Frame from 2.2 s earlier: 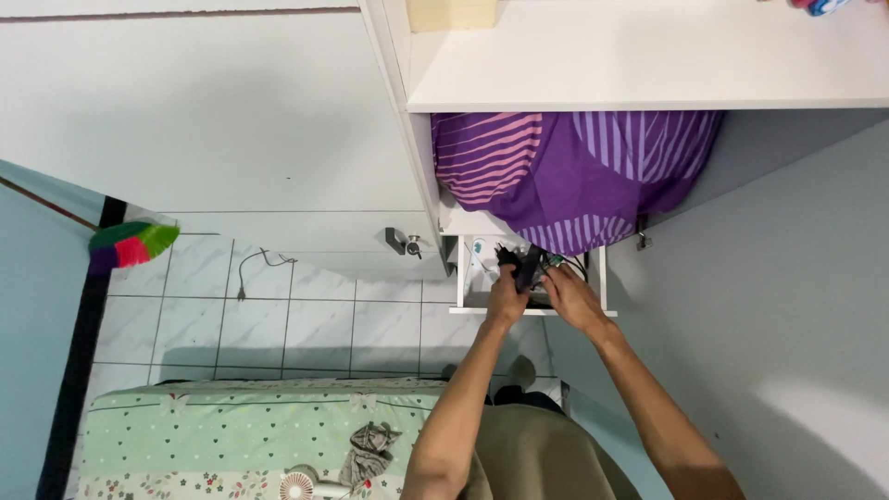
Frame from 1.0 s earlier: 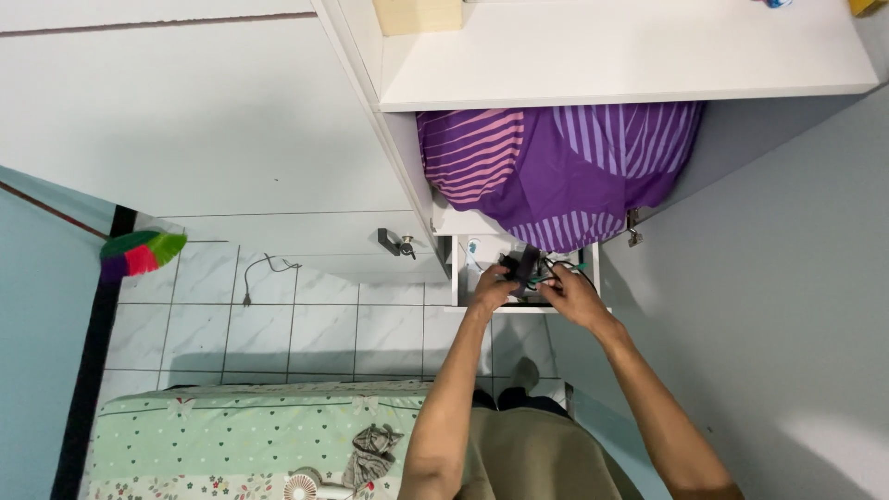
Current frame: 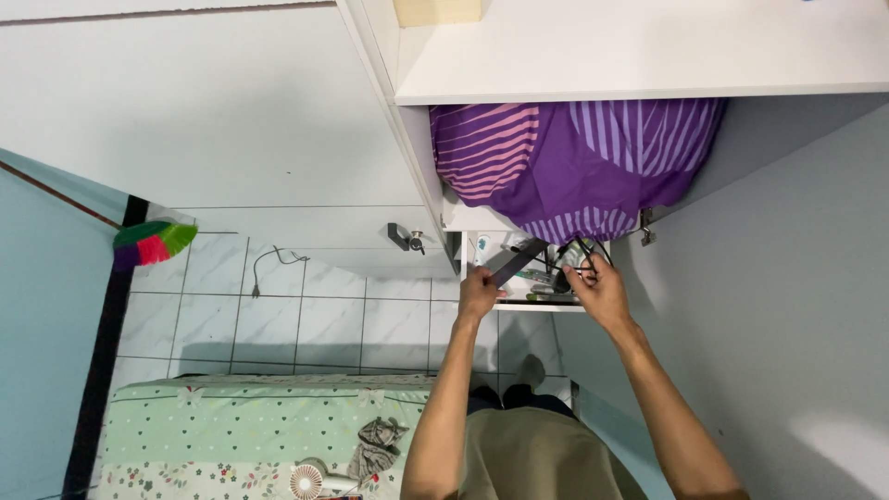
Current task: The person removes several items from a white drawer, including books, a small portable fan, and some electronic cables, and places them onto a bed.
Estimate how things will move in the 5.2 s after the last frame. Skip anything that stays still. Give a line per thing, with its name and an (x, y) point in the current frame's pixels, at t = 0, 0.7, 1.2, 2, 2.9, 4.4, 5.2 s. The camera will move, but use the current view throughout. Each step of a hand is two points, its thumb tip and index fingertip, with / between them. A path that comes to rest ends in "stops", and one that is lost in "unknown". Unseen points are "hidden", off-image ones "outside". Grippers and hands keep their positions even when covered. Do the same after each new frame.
black charger with cable: (568, 271) (570, 266) (576, 284) (547, 319) (405, 438) outside outside
left hand: (492, 283)/(495, 278) (482, 279)/(487, 278) (498, 280)/(494, 267) (568, 323)/(546, 299) (439, 350)/(450, 351) outside (503, 380)/(504, 379)
right hand: (567, 269)/(584, 281) (581, 257)/(598, 274) (578, 278)/(595, 291) (552, 282)/(561, 303) (455, 362)/(449, 353) outside (518, 340)/(522, 345)

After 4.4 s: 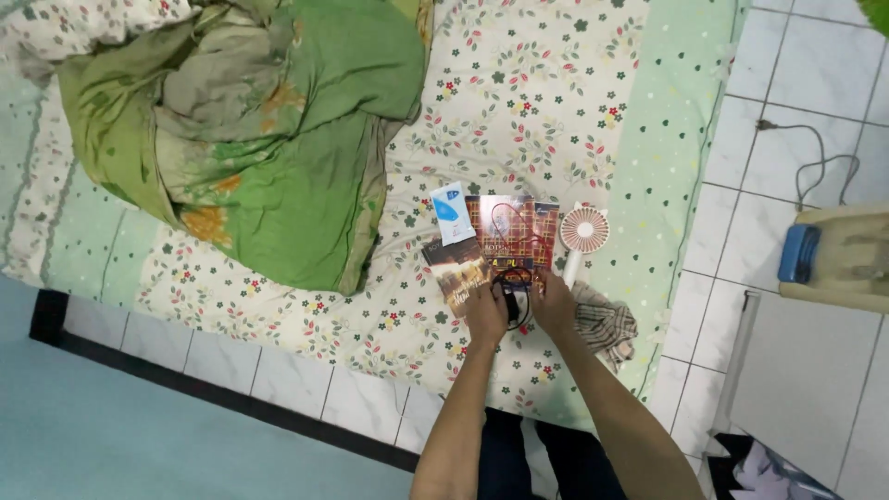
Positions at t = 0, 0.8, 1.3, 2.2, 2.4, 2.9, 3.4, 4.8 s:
left hand: (501, 293)/(492, 289) outside outside outside outside outside outside outside
right hand: (531, 281)/(537, 279) outside outside outside outside outside outside outside

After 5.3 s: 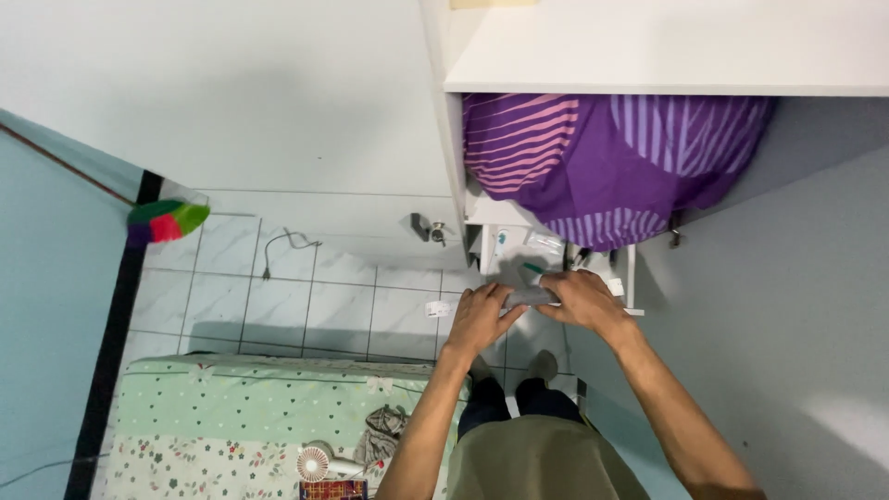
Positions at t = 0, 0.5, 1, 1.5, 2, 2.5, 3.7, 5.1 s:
long metal ruler: (525, 297) (455, 389) (402, 488) outside outside outside stops
left hand: (524, 305)/(513, 293) (453, 400)/(448, 396) outside outside outside outside/(386, 498) (515, 299)/(513, 281) (542, 313)/(540, 322)
right hand: (539, 311)/(545, 294) (466, 386)/(471, 376) (404, 496)/(395, 488) (372, 499)/(365, 495) outside/(346, 499) (398, 457)/(392, 449) (567, 304)/(567, 297) (553, 297)/(541, 304)

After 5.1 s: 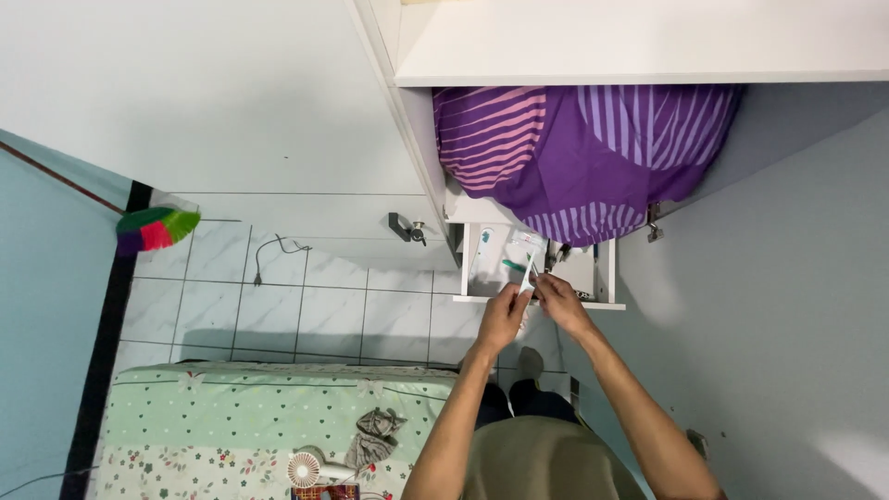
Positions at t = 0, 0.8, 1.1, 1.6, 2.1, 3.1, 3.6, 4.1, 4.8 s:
slim white pen: (526, 281) (404, 379) (369, 477) outside outside outside stops
green and clear pen: (515, 265) (515, 265) (515, 265) (515, 265) (515, 265) (515, 265) (515, 265) (526, 280) (541, 300)
white pen with black pattern: hidden hidden hidden hidden hidden (553, 305) (553, 305) (553, 303) (570, 283)
left hand: (528, 293)/(526, 303) (416, 399)/(426, 409) (377, 494)/(391, 499) outside outside (493, 351)/(499, 356) (534, 303)/(529, 283) (525, 302)/(521, 289) (524, 303)/(516, 296)
right hand: (538, 278)/(527, 285) (407, 384)/(414, 391) (366, 475)/(378, 477) outside outside (535, 325)/(541, 330) (574, 287)/(576, 270) (556, 306)/(560, 302) (572, 288)/(568, 283)

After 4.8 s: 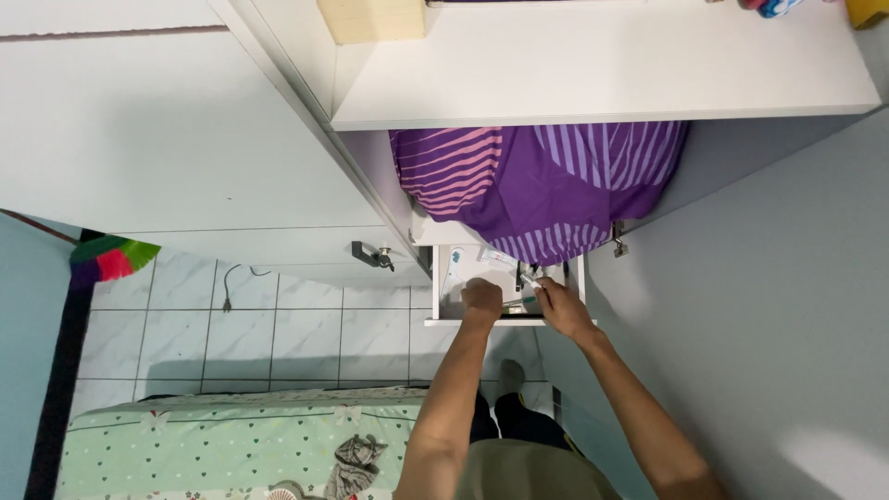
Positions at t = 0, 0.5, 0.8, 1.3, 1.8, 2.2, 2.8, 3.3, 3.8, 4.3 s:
green and clear pen: (510, 303) (510, 287) (505, 279) (513, 286) (470, 321) (338, 450) outside outside outside outside
white pen with black pattern: (535, 285) (538, 284) (539, 286) (527, 319) (488, 321) (376, 413) outside outside stops
left hand: (494, 307)/(486, 301) (494, 299)/(488, 284) (495, 300)/(498, 305) (503, 307)/(509, 303) (470, 340)/(480, 342) (357, 457)/(370, 453) outside outside outside (365, 464)/(379, 457)
right hand: (539, 290)/(534, 285) (541, 292)/(538, 282) (536, 292)/(537, 285) (524, 293)/(526, 309) (479, 324)/(484, 332) (358, 438)/(367, 440) outside outside outside (394, 445)/(383, 441)

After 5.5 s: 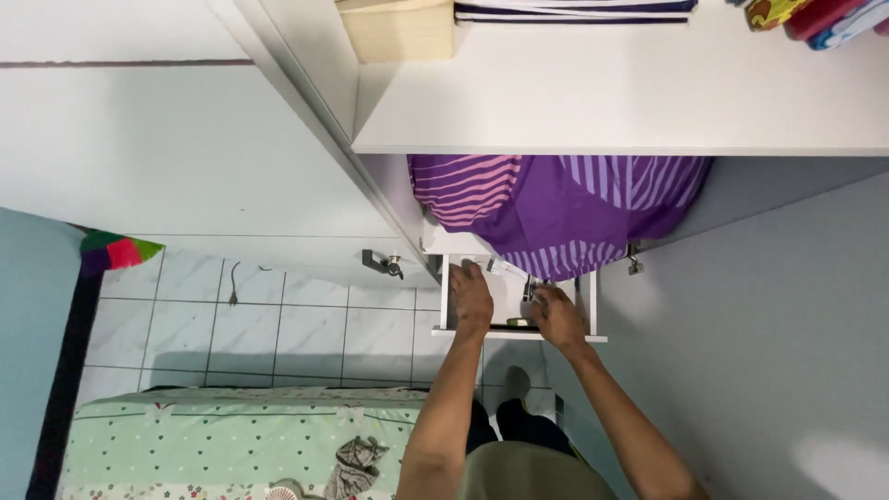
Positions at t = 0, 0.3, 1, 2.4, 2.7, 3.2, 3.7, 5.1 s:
small white packet with blue logo: hidden (482, 272) (489, 310) outside outside outside outside hidden
small clear plastic packet: (506, 268) (504, 276) (501, 295) outside outside outside outside hidden
left hand: (478, 295)/(470, 266) (490, 288)/(476, 267) (492, 309)/(489, 315) outside outside outside (377, 440)/(385, 436) (515, 312)/(511, 309)
right hand: (535, 302)/(536, 292) (525, 313)/(523, 308) (503, 292)/(497, 293) outside outside outside (392, 405)/(394, 405) (540, 267)/(568, 268)

